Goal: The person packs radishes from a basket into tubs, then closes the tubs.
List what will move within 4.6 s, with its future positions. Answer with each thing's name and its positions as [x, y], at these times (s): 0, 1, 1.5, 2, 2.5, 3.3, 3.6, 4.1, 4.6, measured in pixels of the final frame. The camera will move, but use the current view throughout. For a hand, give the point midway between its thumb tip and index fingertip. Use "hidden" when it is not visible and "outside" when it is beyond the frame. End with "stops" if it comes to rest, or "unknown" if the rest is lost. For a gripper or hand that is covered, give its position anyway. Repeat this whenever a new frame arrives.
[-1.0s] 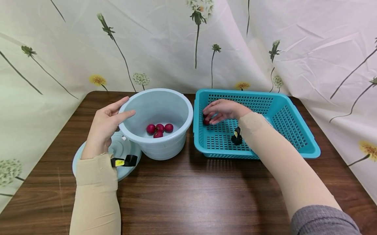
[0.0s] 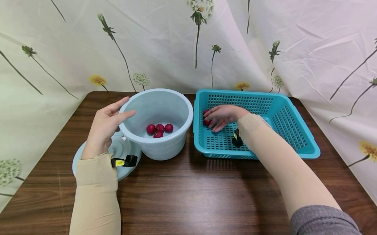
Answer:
red radish: [207, 122] [208, 118] [206, 113] [205, 102] [200, 100] [185, 104] [179, 108] [174, 109] [171, 109]
right hand: [197, 118] [197, 117] [197, 112] [196, 102] [190, 100] [176, 103] [171, 107] [165, 109] [161, 109]

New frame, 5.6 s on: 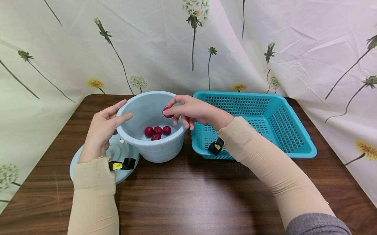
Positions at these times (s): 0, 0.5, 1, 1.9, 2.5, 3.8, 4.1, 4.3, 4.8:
red radish: [168, 112] [171, 133] stops
right hand: [158, 112] [158, 113] [161, 110] [180, 96] [187, 96] [193, 106] [193, 109] [193, 111] [195, 112]

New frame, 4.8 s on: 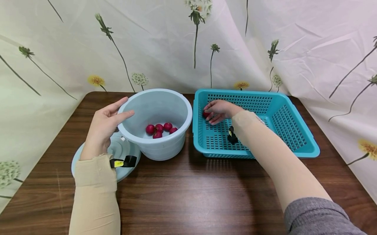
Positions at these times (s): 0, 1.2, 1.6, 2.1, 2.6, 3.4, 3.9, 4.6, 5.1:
red radish: [206, 114] [206, 114] [207, 108] [205, 101] [201, 97] [190, 96] [178, 102] [176, 104] [175, 107]
right hand: [197, 110] [198, 114] [199, 108] [197, 101] [192, 95] [181, 95] [170, 101] [168, 103] [167, 106]

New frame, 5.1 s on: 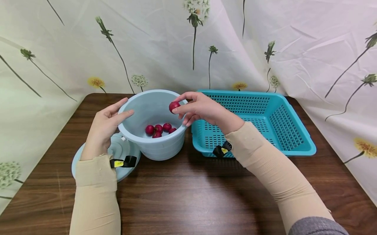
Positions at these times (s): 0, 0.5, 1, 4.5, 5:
red radish: [174, 107] [144, 137] stops
light blue round lid: [106, 157] [106, 157] [106, 157] [91, 151] [84, 135]
left hand: [124, 105] [122, 104] [105, 103] unknown
right hand: [166, 107] [168, 106] [169, 108] [97, 163] [92, 163]

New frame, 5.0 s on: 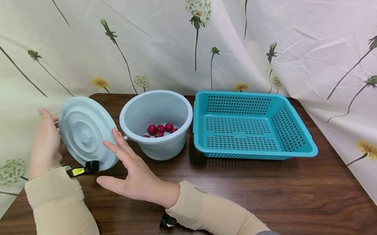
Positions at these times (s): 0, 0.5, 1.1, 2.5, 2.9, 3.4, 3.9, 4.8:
light blue round lid: [88, 134] [97, 122] [122, 113] [155, 109] [155, 111] [156, 113] [156, 113] hidden
right hand: [96, 161] [110, 146] [145, 119] [178, 99] unknown

